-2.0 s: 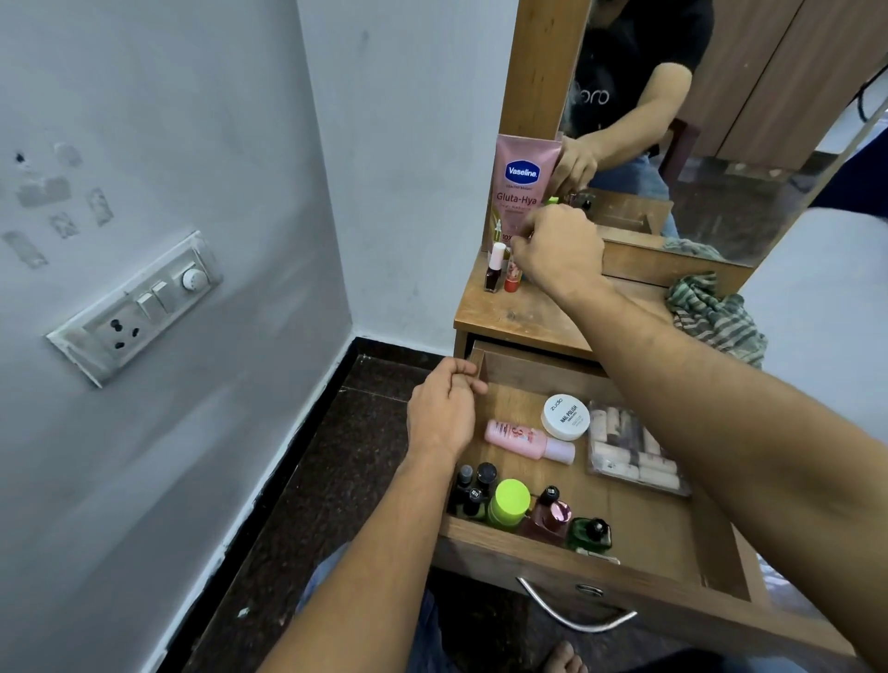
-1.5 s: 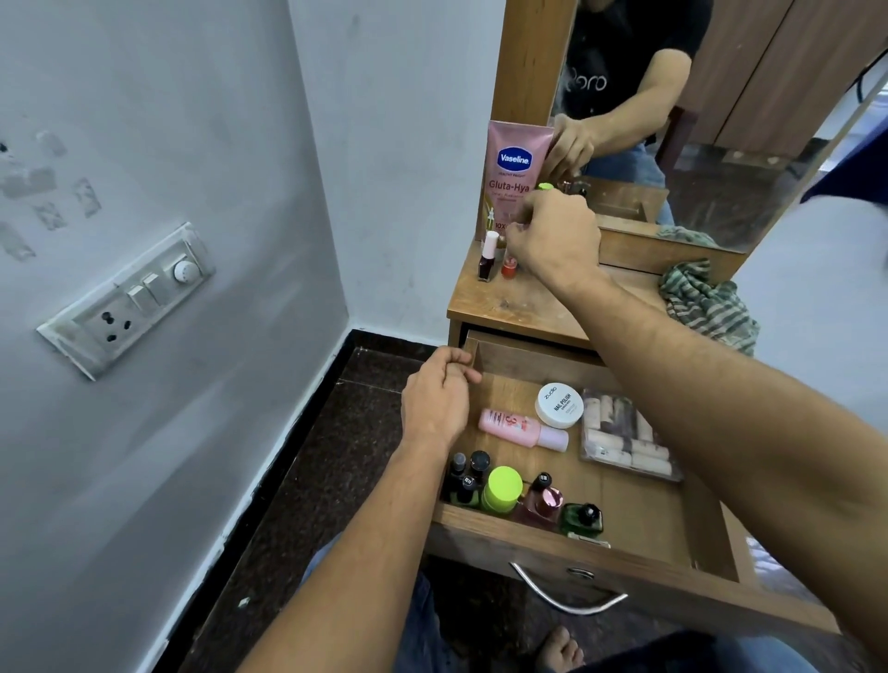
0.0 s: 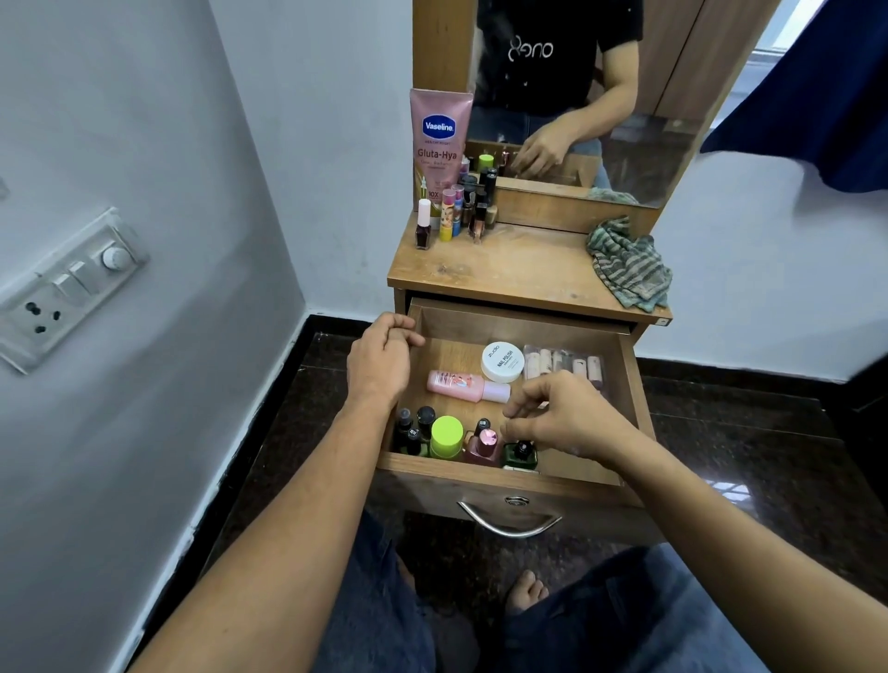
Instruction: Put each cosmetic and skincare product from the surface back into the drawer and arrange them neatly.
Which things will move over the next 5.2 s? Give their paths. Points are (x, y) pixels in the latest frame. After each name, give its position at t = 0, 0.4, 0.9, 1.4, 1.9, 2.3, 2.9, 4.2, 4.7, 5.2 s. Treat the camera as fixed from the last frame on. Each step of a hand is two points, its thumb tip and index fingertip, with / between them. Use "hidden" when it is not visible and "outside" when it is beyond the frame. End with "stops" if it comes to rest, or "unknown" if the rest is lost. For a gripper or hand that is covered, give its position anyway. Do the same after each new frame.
dark nail polish with white cap: (423, 226) (423, 226) (421, 228) (455, 260) (547, 424) (530, 428) (519, 423) stops
yellow lip balm with pink cap: (447, 216) (447, 216) (447, 216) (447, 216) (447, 216) (447, 216) (447, 216) (447, 216) (445, 219) (461, 256)
right hand: (503, 433)/(511, 425) (500, 324)/(504, 322) (419, 201)/(427, 193) (460, 244)/(467, 245) (549, 413)/(554, 413) (533, 422)/(527, 409) (524, 416)/(506, 405) (473, 229)/(472, 217) (446, 197)/(446, 189) (467, 231)/(463, 221)

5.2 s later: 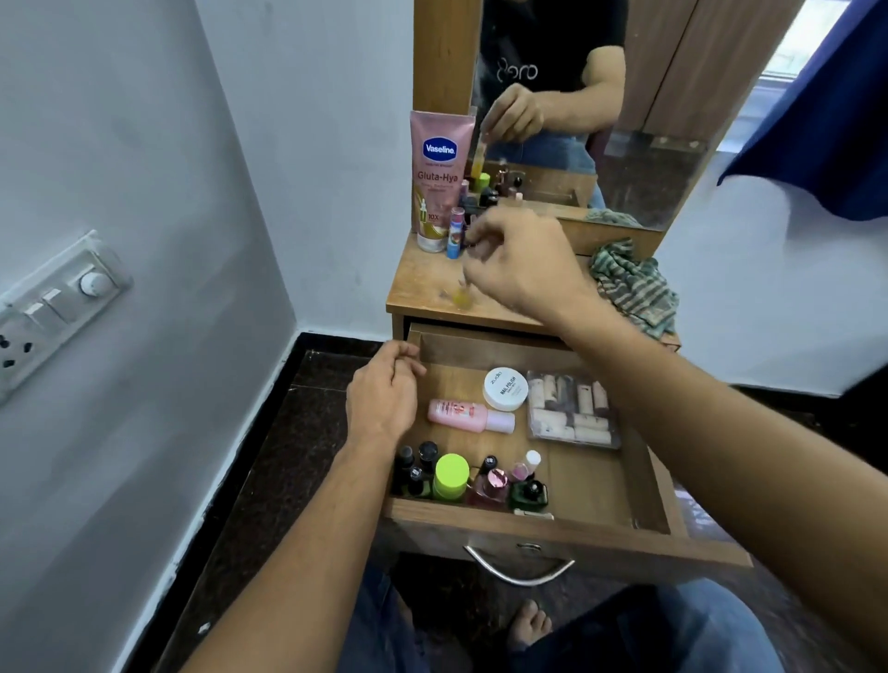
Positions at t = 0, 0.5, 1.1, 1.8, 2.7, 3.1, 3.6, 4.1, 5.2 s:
yellow lip balm with pink cap: (465, 284) (511, 448) stops
blue lip balm with purple cap: (455, 233) (455, 233) (455, 233) (455, 233) (452, 243) (483, 399) (484, 447) (489, 448) (491, 450)
right hand: (472, 259)/(467, 248) (518, 440)/(508, 430) (509, 444)/(504, 434) (504, 379)/(508, 374) (447, 218)/(458, 214) (493, 392)/(496, 386) (490, 438)/(485, 432) (491, 444)/(486, 434) (482, 231)/(482, 228)

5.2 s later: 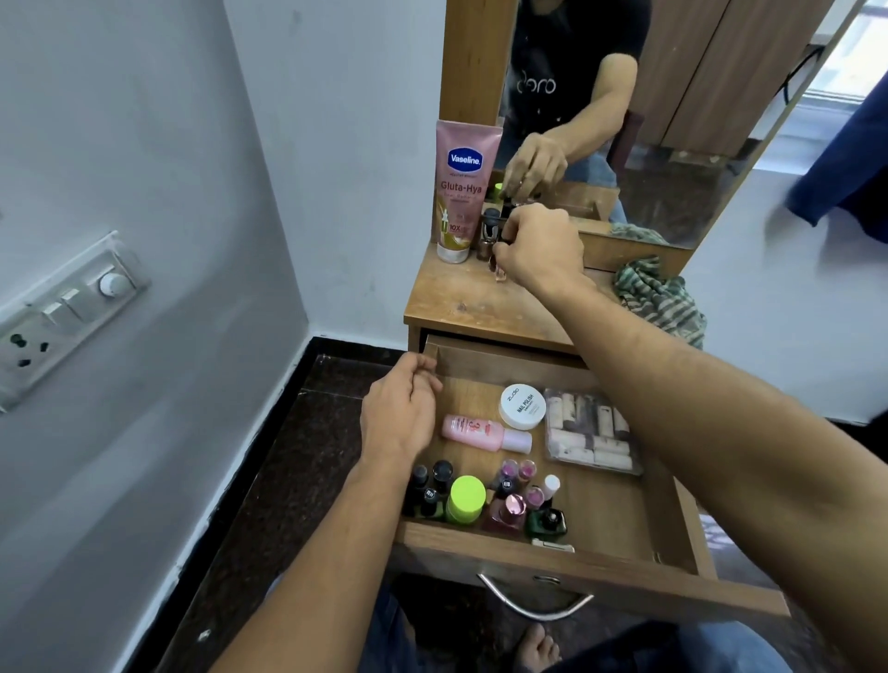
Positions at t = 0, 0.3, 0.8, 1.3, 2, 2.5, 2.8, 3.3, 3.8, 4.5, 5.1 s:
small copper nail polish: (501, 265) (480, 394) (493, 477) (487, 479) (479, 481) stops
dark red nail polish with black cap: (505, 255) (505, 255) (505, 255) (505, 255) (505, 255) (495, 257) (500, 268) (478, 432) (468, 461) stops
right hand: (505, 244)/(504, 241) (486, 377)/(481, 367) (493, 458)/(492, 459) (488, 468)/(488, 472) (513, 235)/(511, 219) (503, 240)/(500, 225) (511, 245)/(509, 236) (467, 412)/(476, 404) (457, 453)/(462, 442) (460, 410)/(477, 418) (515, 211)/(514, 199)

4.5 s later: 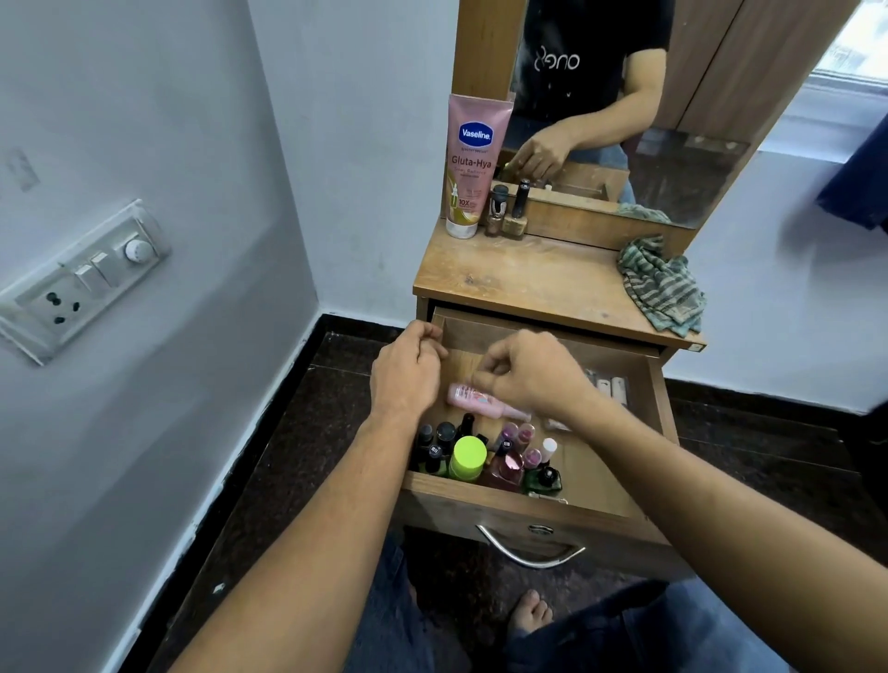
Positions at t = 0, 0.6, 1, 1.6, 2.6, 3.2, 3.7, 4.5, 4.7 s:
gold nail polish with tall black cap: (516, 218) (514, 218) (517, 223) (595, 412) (582, 494) stops
brown glass bottle with wide black cap: (495, 212) (495, 212) (495, 212) (495, 212) (495, 212) (495, 212) (495, 219) (589, 360) (586, 401)
right hand: (465, 376)/(480, 384) (523, 187)/(522, 176) (531, 200)/(526, 193) (608, 399)/(599, 387) (590, 495)/(586, 475) (522, 206)/(511, 187) (496, 212)/(498, 199) (591, 356)/(597, 347) (585, 402)/(593, 390)

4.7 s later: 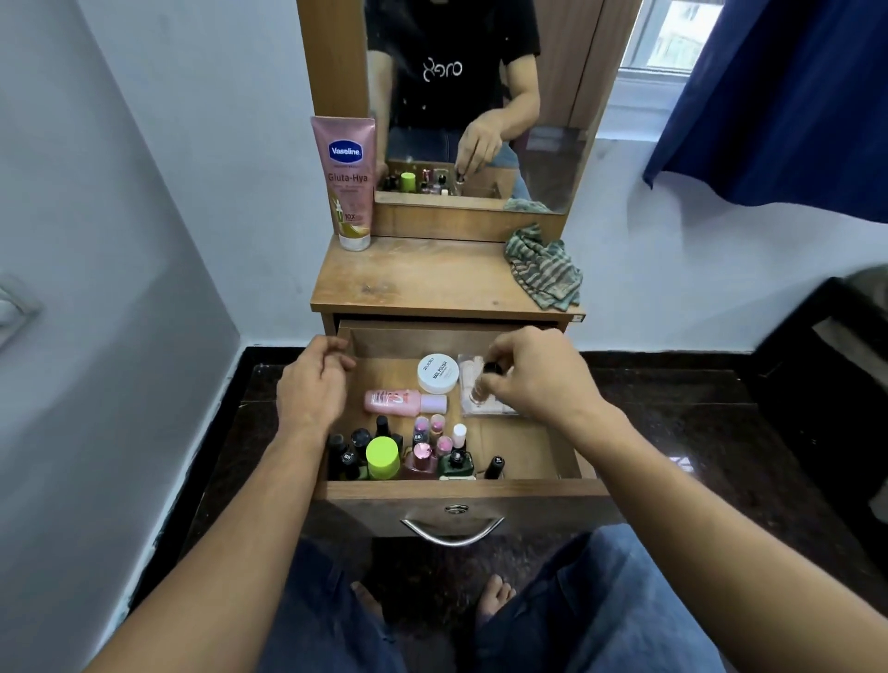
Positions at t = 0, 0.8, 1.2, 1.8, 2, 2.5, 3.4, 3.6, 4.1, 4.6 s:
brown glass bottle with wide black cap: (484, 383) (480, 443) (480, 444) stops
pink Vaseline lotion tube: (348, 180) (348, 180) (348, 180) (348, 180) (348, 180) (347, 179) (429, 320) (435, 349) (424, 358) (419, 361)
left hand: (328, 358)/(348, 347) (326, 356)/(346, 346) (327, 356)/(347, 348) (328, 355)/(347, 346) (328, 357)/(346, 347) (330, 357)/(346, 345) (336, 348)/(332, 333) (364, 354)/(359, 336) (364, 344)/(369, 337) (354, 342)/(363, 338)
right hand: (481, 384)/(488, 371) (476, 445)/(489, 429) (475, 450)/(488, 428) (466, 417)/(487, 399) (409, 258)/(411, 244) (341, 127)/(343, 113) (479, 309)/(475, 310) (483, 345)/(480, 348) (466, 358)/(473, 353) (460, 358)/(471, 361)

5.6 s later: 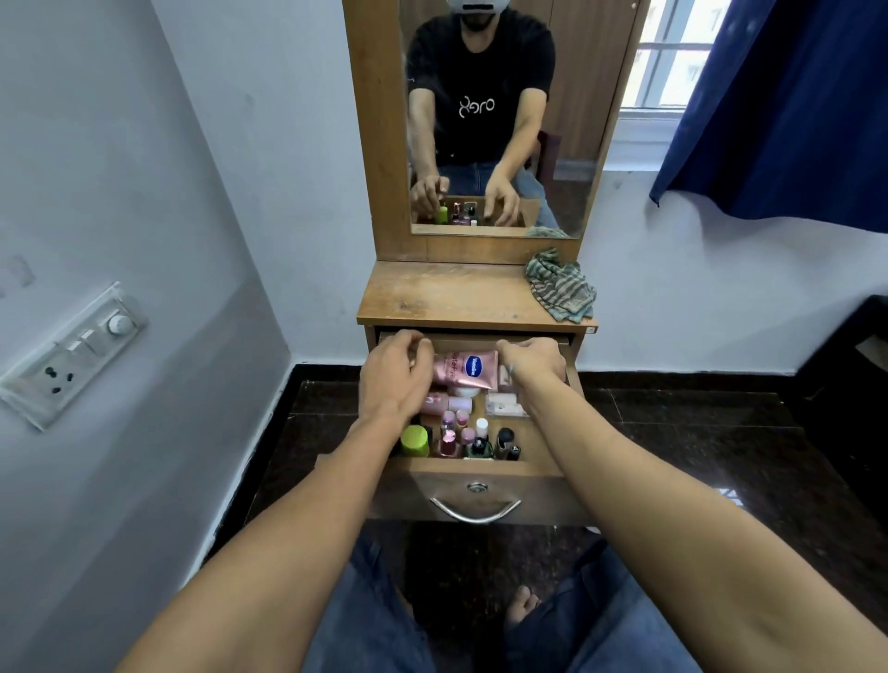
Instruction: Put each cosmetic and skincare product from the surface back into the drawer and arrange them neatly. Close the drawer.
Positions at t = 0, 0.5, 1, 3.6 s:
wooden drawer with metal handle: (473, 415) (473, 415) (475, 410) (474, 364)
left hand: (424, 340)/(425, 339) (452, 405)/(462, 431) (451, 517)/(439, 526) (460, 356)/(452, 374)
right hand: (503, 338)/(507, 349) (505, 399)/(487, 418) (502, 517)/(483, 530) (479, 365)/(481, 375)

